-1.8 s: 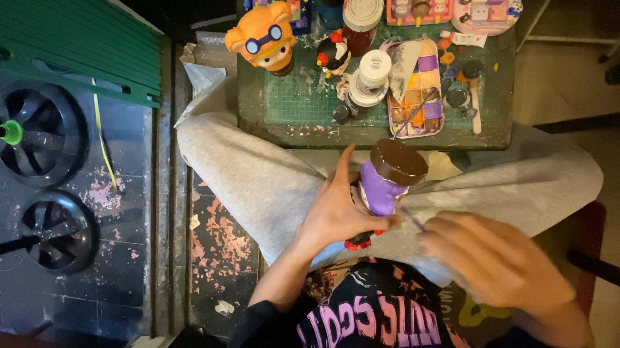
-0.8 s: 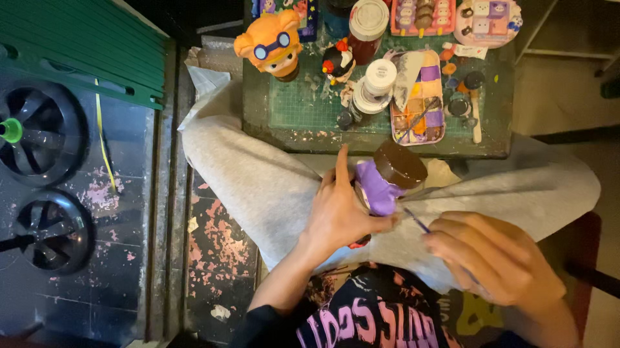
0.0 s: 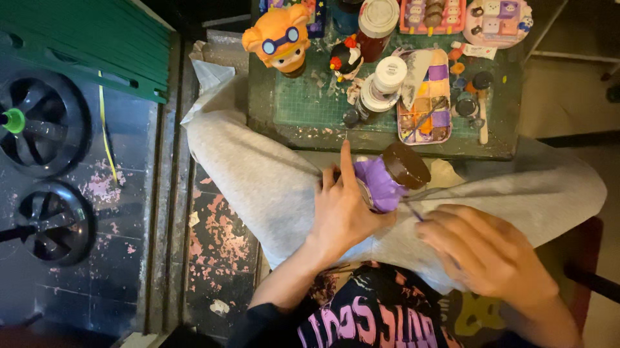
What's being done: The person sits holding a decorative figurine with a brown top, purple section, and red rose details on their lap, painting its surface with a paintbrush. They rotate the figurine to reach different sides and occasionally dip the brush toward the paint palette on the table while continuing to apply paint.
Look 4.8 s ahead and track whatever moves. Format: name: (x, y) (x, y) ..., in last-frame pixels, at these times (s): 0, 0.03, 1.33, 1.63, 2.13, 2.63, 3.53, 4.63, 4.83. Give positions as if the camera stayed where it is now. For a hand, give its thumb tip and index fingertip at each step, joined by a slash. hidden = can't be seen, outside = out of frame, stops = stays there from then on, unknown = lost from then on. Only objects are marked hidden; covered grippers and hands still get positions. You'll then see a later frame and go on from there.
purple and white figurine with brown base and red roses: (378, 186) (378, 186) (376, 186) (377, 185) (379, 186) (379, 186) (399, 204) stops
long blue-handled paintbrush: (434, 235) (437, 234) (412, 245) (421, 242) (429, 246) (427, 239) (487, 267) (486, 265) (471, 257)
left hand: (391, 213)/(339, 141) (392, 212)/(339, 141) (388, 216)/(340, 140) (390, 212)/(340, 139) (391, 216)/(343, 140) (390, 218)/(344, 141) (410, 236)/(385, 159) (411, 235)/(372, 152) (409, 235)/(372, 152)
right hand: (430, 241)/(418, 227) (431, 240)/(420, 226) (414, 241)/(402, 218) (425, 238)/(418, 224) (424, 241)/(422, 230) (432, 244)/(418, 225) (477, 262)/(476, 250) (478, 248)/(475, 243) (460, 246)/(460, 240)

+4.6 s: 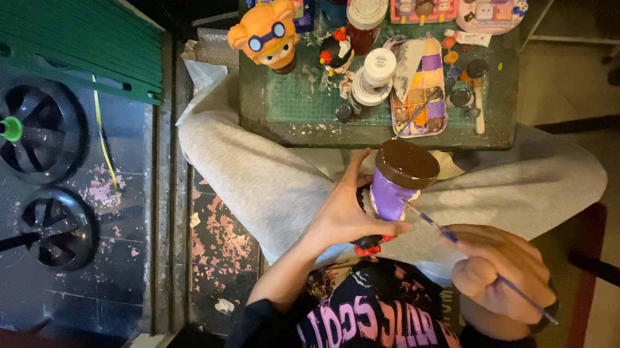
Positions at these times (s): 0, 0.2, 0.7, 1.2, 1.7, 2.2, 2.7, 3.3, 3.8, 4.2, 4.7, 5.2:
purple and white figurine with brown base and red roses: (389, 198) (390, 198) (390, 206) (391, 208) (390, 210) (389, 217) (385, 223) (385, 225) (384, 225) (382, 226) (381, 226) (363, 228)
long blue-handled paintbrush: (479, 260) (463, 252) (513, 251) (507, 250) (508, 250) (517, 234) (514, 231) (491, 225) (487, 225) (484, 228) (499, 228) (497, 226)
left hand: (404, 231)/(364, 147) (402, 231)/(364, 147) (396, 238)/(388, 167) (395, 238)/(388, 174) (390, 239)/(395, 182) (374, 234)/(410, 207) (353, 229)/(423, 225) (354, 238)/(417, 228) (350, 234)/(422, 230) (343, 234)/(416, 231) (347, 244)/(427, 205) (323, 217)/(438, 229)
right hand: (471, 243)/(468, 237) (452, 241)/(452, 235) (530, 252)/(507, 248) (509, 255)/(488, 235) (523, 243)/(501, 236) (542, 243)/(512, 223) (547, 237)/(523, 227) (523, 234)/(494, 225) (516, 235)/(490, 225) (512, 240)/(494, 228) (535, 237)/(508, 229) (530, 234)/(507, 227)

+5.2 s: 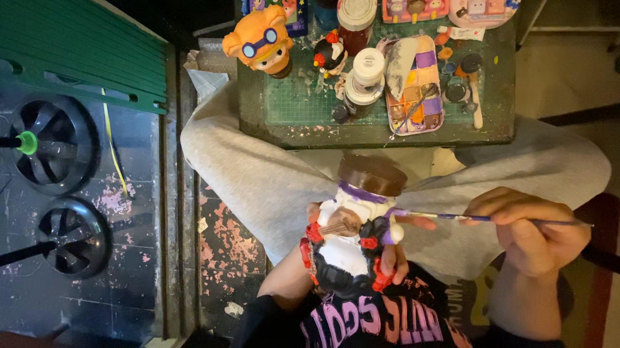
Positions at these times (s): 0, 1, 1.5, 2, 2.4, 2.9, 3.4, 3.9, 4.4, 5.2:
long blue-handled paintbrush: (489, 218) (495, 216) (497, 232) (503, 227) (493, 231) (492, 223) (496, 227) (521, 228) (512, 236) (508, 224)
left hand: (316, 215)/(430, 223) (312, 214)/(427, 227) (319, 231)/(432, 227) (315, 227)/(428, 227) (310, 219)/(426, 228) (316, 220)/(428, 228) (335, 237)/(441, 237) (317, 243)/(422, 220) (327, 260)/(421, 210) (316, 221)/(422, 202)
right hand: (521, 225)/(499, 219) (510, 213)/(496, 212) (511, 229)/(499, 221) (516, 228)/(503, 220) (507, 229)/(493, 223) (508, 222)/(493, 219) (517, 229)/(501, 222) (553, 232)/(525, 225) (523, 236)/(505, 224) (518, 226)/(504, 217)

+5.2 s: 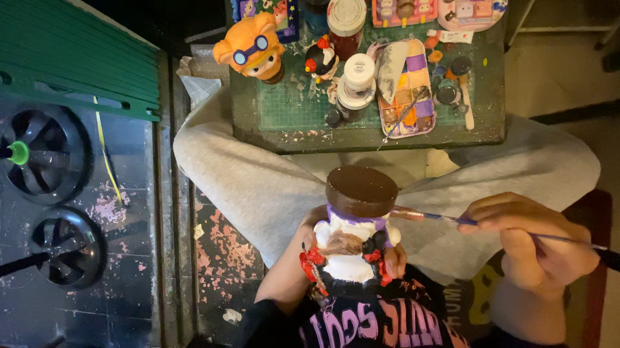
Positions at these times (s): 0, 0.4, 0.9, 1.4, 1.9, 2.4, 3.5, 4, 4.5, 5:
purple and white figurine with brown base and red roses: (354, 232) (355, 235) (359, 232) (363, 234) (361, 233) (356, 229) (381, 226) (389, 221) (406, 236) (411, 226)
long blue-handled paintbrush: (499, 227) (498, 242) (504, 241) (509, 238) (503, 244) (523, 206) (400, 145) (422, 142) (518, 224) (535, 231)
left hand: (309, 228)/(414, 206) (316, 249)/(412, 222) (321, 267)/(422, 213) (324, 263)/(421, 209) (320, 263)/(417, 209) (320, 258)/(416, 206) (336, 206)/(396, 195) (344, 222)/(400, 178) (391, 287)/(377, 185) (384, 259)/(350, 247)
right hand: (509, 229)/(495, 220) (506, 234)/(494, 227) (509, 239)/(494, 231) (521, 243)/(501, 233) (512, 245)/(495, 231) (580, 215)/(548, 203) (426, 159)/(394, 157) (454, 162)/(424, 157) (519, 260)/(488, 223) (468, 283)/(505, 248)

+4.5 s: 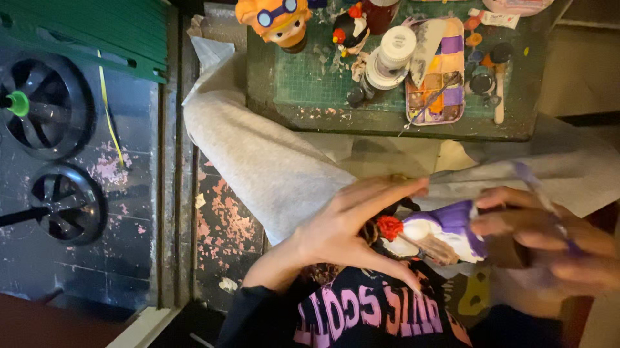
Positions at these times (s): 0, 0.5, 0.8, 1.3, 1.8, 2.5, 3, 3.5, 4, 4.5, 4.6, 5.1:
purple and white figurine with brown base and red roses: (436, 232) (441, 222) (443, 216) (448, 180) (432, 183) (401, 164) (394, 154) stops
long blue-handled paintbrush: (562, 232) (574, 240) (585, 228) (549, 120) (502, 128) (489, 85) (471, 77) (464, 79) (462, 75) (462, 82) (463, 83) (475, 81)
left hand: (415, 284)/(417, 176) (410, 254)/(383, 240) (418, 291)/(414, 209) (440, 214)/(407, 134) (423, 220)/(391, 143) (404, 208)/(354, 126) (398, 199)/(346, 121) (395, 198)/(341, 119) stops
right hand: (554, 270)/(528, 227) (486, 284)/(542, 256) (501, 281)/(560, 251) (558, 157)/(533, 132) (505, 146)/(490, 127) (483, 83)/(487, 92) (463, 78)/(475, 86) (457, 79)/(471, 84) (456, 76)/(473, 80) (453, 84)/(470, 88) (456, 87)/(472, 91) (474, 77)/(479, 88)

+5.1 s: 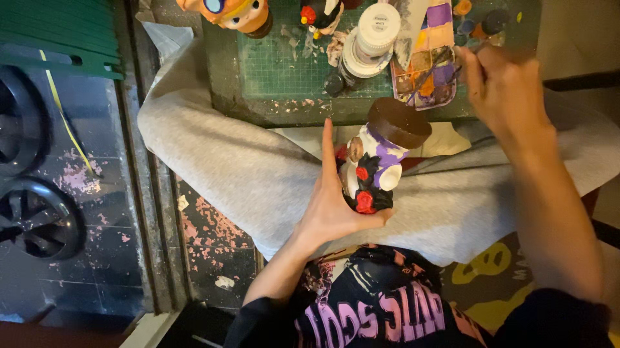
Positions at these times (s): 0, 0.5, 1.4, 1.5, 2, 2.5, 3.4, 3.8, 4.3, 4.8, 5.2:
purple and white figurine with brown base and red roses: (380, 157) (382, 159) (394, 174) (394, 173) (400, 187) (402, 187) (401, 186) (403, 186) (404, 185) (397, 183) (385, 187)
long blue-handled paintbrush: (471, 62) (578, 124) (508, 234) (515, 228) (515, 199) (512, 194) (512, 186) (517, 186) (537, 186) (516, 263) (486, 284)
left hand: (388, 210)/(320, 117) (390, 217)/(324, 120) (399, 231)/(328, 130) (397, 234)/(331, 130) (395, 251)/(348, 131) (395, 252)/(350, 131) (395, 250)/(348, 129) (395, 247)/(348, 129) (398, 249)/(350, 128) (397, 244)/(336, 133) (405, 238)/(314, 157)
right hand: (469, 57)/(475, 70) (585, 119)/(552, 129) (543, 255)/(508, 232) (557, 253)/(524, 233) (546, 202)/(520, 196) (532, 195)/(508, 187) (516, 186)/(497, 181) (518, 187)/(506, 179) (547, 190)/(523, 185) (528, 270)/(514, 258) (496, 284)/(486, 268)

